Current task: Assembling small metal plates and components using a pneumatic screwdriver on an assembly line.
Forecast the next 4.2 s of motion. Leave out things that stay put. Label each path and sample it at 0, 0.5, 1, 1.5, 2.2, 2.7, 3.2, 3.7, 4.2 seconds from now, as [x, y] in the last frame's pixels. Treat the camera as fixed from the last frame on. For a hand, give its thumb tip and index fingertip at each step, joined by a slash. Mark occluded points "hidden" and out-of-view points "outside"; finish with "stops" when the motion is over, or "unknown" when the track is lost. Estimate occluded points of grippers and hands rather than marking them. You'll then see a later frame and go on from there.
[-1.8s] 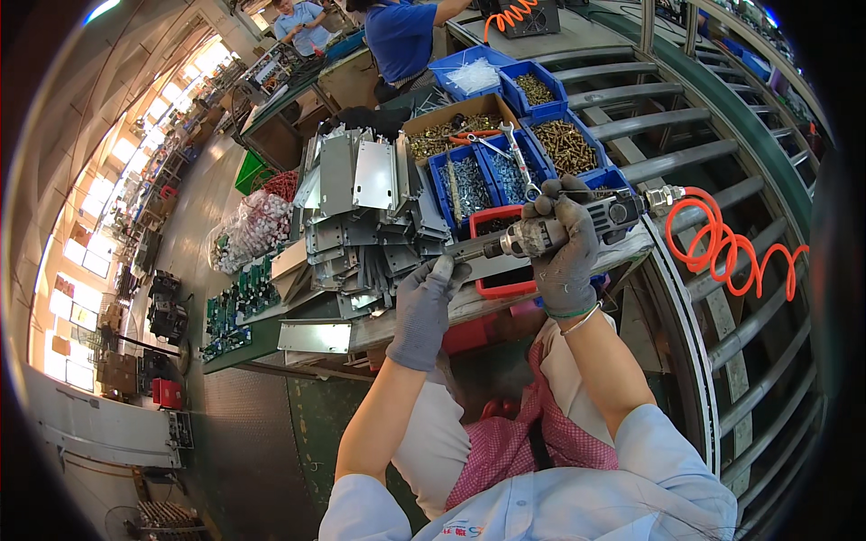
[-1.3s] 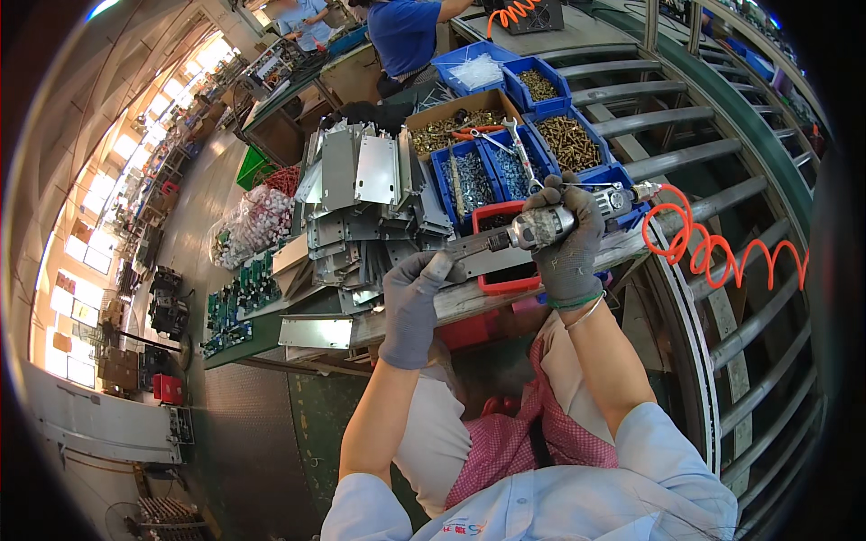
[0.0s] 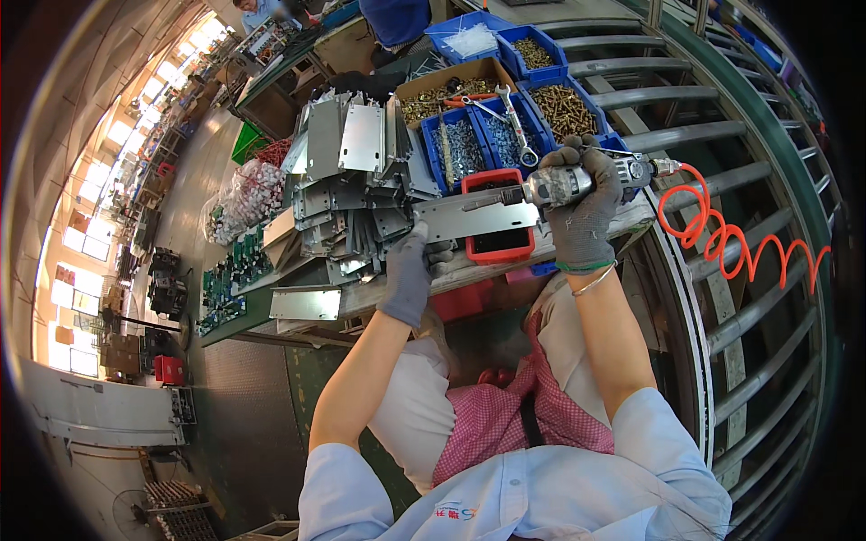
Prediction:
pneumatic screwdriver with orange coiled hose: [582, 183] [573, 181] [576, 179] [558, 187] [557, 189] [585, 182] [559, 189] [575, 182] [557, 188]
rectangular metal plate with holes: [475, 215] [475, 213] [454, 287] [468, 294] [477, 302] [351, 179] [363, 136] [351, 138] [351, 138]
left hand: [426, 224]/[437, 236] [435, 231]/[443, 231] [436, 239]/[431, 254] [455, 248]/[447, 253] [461, 252]/[461, 246] [329, 127]/[328, 138] [369, 118]/[338, 102] [282, 307]/[284, 268] [293, 315]/[305, 280]
right hand: [588, 154]/[588, 140] [579, 152]/[581, 138] [583, 151]/[583, 136] [558, 159]/[559, 142] [549, 163]/[551, 143] [586, 157]/[583, 135] [551, 168]/[549, 147] [571, 153]/[569, 137] [552, 159]/[550, 140]

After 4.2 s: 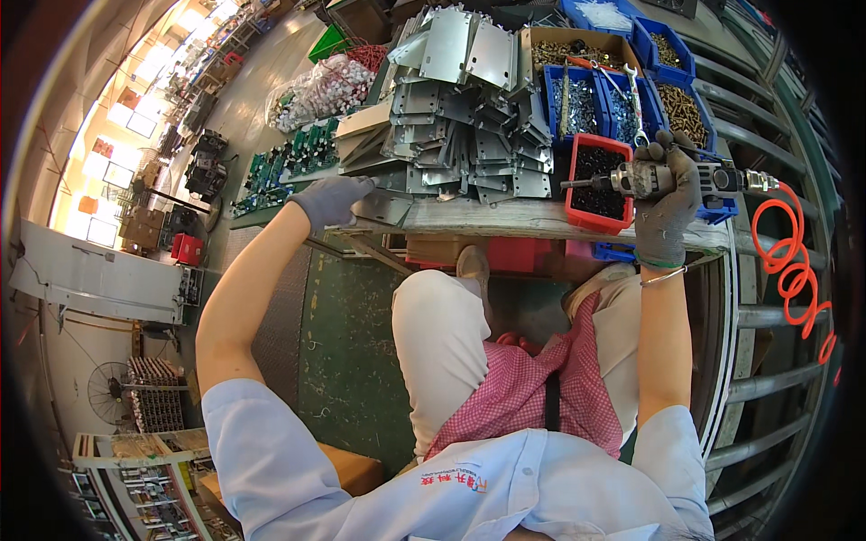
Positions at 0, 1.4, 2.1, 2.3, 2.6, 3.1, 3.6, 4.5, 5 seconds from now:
pneumatic screwdriver with orange coiled hose: [670, 180] [730, 210] [738, 215] [741, 213] [730, 200] [733, 205] [716, 196] stops
rectangular metal plate with holes: [375, 204] [598, 183] stops
left hand: [348, 215]/[371, 182] [576, 115]/[572, 111] [599, 108]/[596, 87] [603, 105]/[582, 63] [591, 94]/[579, 85] [600, 101]/[616, 109] [595, 154]/[600, 157] [606, 148]/[613, 155] [616, 147]/[622, 154]
right hand: [675, 151]/[676, 133] [747, 189]/[744, 175] [750, 194]/[746, 179] [751, 192]/[751, 178] [738, 177]/[739, 163] [743, 181]/[739, 164] [728, 172]/[726, 159] [723, 176]/[720, 161] [730, 180]/[725, 165]

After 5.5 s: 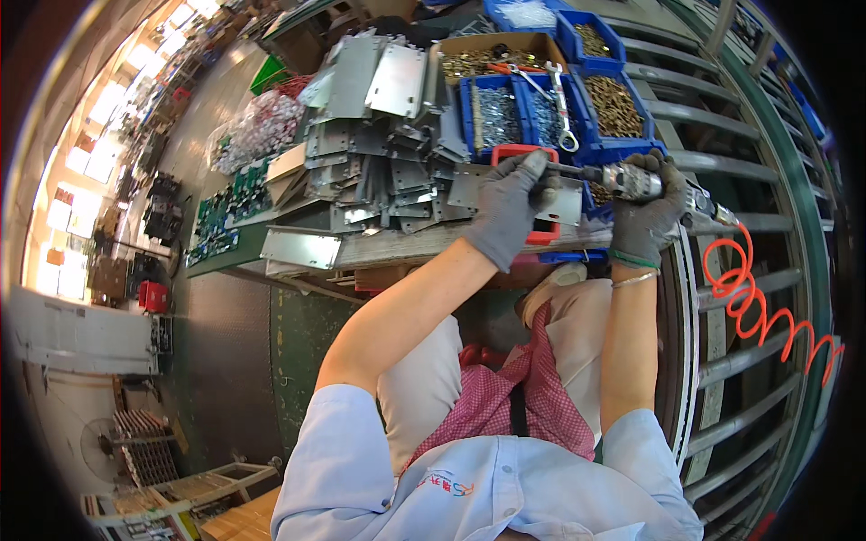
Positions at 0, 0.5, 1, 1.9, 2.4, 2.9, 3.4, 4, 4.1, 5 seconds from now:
pneumatic screwdriver with orange coiled hose: [652, 188] [653, 188] [663, 189] [630, 102] [606, 86] [597, 85] [644, 101] [645, 145] stops
left hand: [537, 155]/[543, 157] [535, 158]/[542, 172] [554, 197]/[555, 201] [529, 190]/[552, 177] [534, 189]/[551, 178] unknown
right hand: [666, 166]/[662, 153] [670, 166]/[671, 153] [669, 162]/[666, 150] [598, 100]/[600, 103] [567, 92]/[570, 89] [566, 97]/[566, 84] [600, 99]/[597, 76] [630, 122]/[630, 99] [632, 121]/[633, 100] [642, 112]/[638, 100]

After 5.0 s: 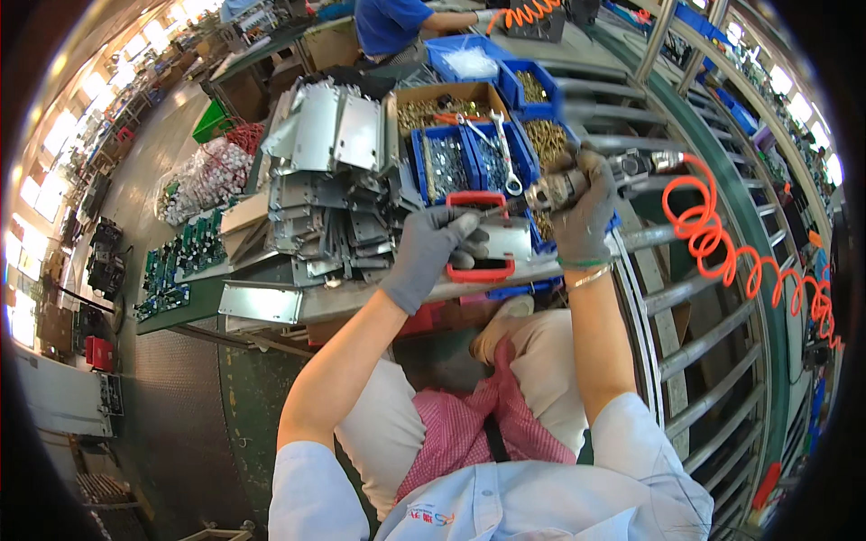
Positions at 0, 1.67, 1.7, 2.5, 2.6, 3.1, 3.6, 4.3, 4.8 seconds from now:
pneumatic screwdriver with orange coiled hose: [585, 180] [575, 177] [574, 174] [590, 200] [571, 196] [515, 198] [478, 208] [511, 211] [564, 192]
left hand: [472, 217]/[479, 222] [520, 265]/[519, 230] [521, 266]/[520, 231] [478, 170]/[480, 174] [483, 167]/[485, 169] [495, 165]/[493, 163] [495, 153]/[493, 151] [486, 166]/[482, 161] [467, 154]/[459, 157]
right hand: [586, 153]/[581, 142] [538, 188]/[539, 167] [539, 189]/[540, 166] [572, 180]/[586, 152] [552, 181]/[563, 153] [489, 187]/[496, 157] [450, 203]/[467, 170] [471, 196]/[490, 170] [527, 172]/[538, 156]

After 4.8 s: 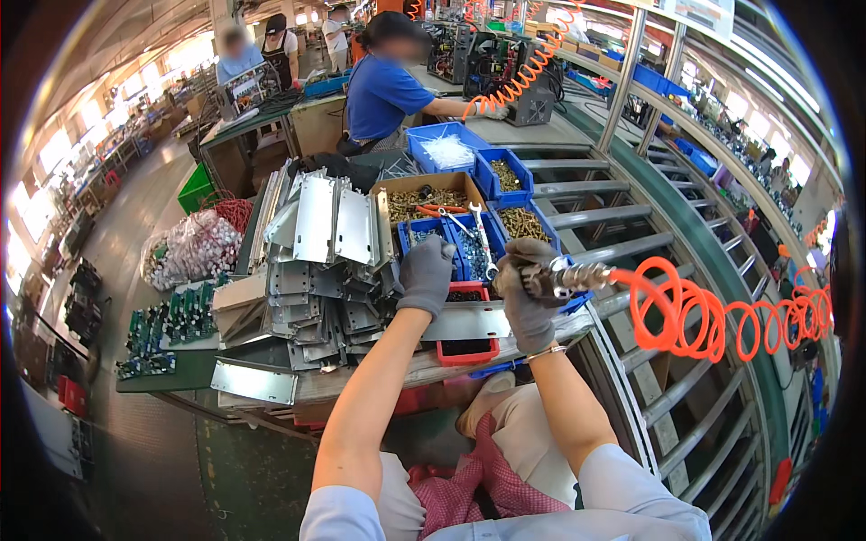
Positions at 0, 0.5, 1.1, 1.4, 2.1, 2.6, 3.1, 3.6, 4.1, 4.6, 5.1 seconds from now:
pneumatic screwdriver with orange coiled hose: [539, 279] [536, 273] [522, 278] [526, 275] [533, 280] [554, 266] [546, 262] [532, 262] [507, 258] [437, 244] [416, 236]
left hand: [448, 247]/[441, 249] [412, 311]/[420, 316] [398, 308]/[410, 310] [403, 306]/[417, 309] [429, 327]/[436, 315] [449, 316]/[452, 304] [465, 323]/[467, 315] [408, 329]/[399, 338] [435, 336]/[433, 349] stops
right hand: [506, 264]/[515, 249] [529, 252]/[530, 239] [515, 259]/[517, 242] [520, 257]/[521, 241] [532, 253]/[529, 247] [552, 243]/[544, 250] [531, 252]/[528, 252] [513, 248]/[518, 244] [489, 250]/[484, 248] [411, 260]/[419, 238] [391, 270]/[394, 251]

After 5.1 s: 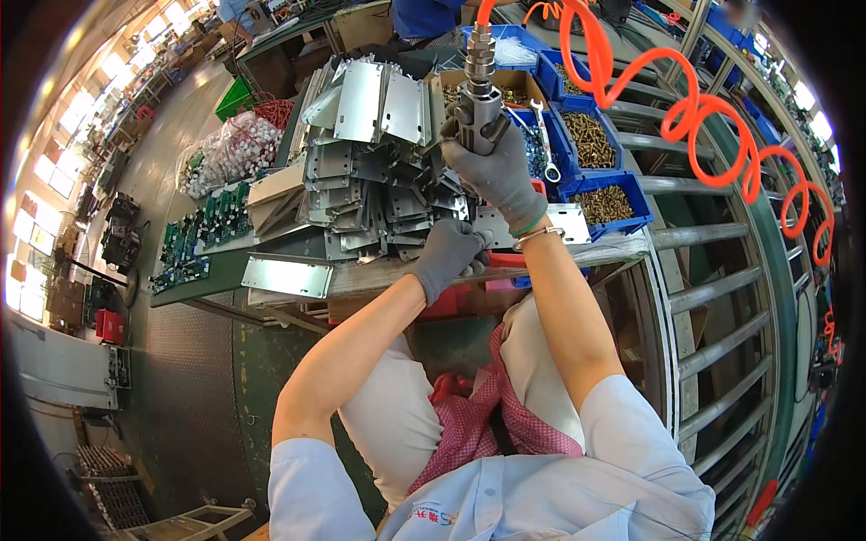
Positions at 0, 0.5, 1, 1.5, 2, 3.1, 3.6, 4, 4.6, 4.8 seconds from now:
pneumatic screwdriver with orange coiled hose: [478, 115] [614, 187] [644, 197] [635, 192] [594, 176] [605, 178] [591, 177] [568, 179] [506, 145] [470, 144]
left hand: [490, 232]/[485, 249] [495, 224]/[485, 200] [486, 148]/[479, 150] [498, 155]/[499, 152] [459, 182]/[474, 191] [496, 213]/[499, 199] [492, 257]/[486, 191] [478, 257]/[486, 194] [478, 255]/[476, 211] [480, 255]/[474, 221]
right hand: [447, 148]/[452, 129] [587, 155]/[610, 128] [622, 169]/[634, 152] [597, 175]/[602, 153] [584, 153]/[573, 133] [587, 159]/[590, 146] [583, 159]/[578, 156] [561, 158]/[550, 156] [476, 171]/[477, 158] [442, 183]/[445, 167]

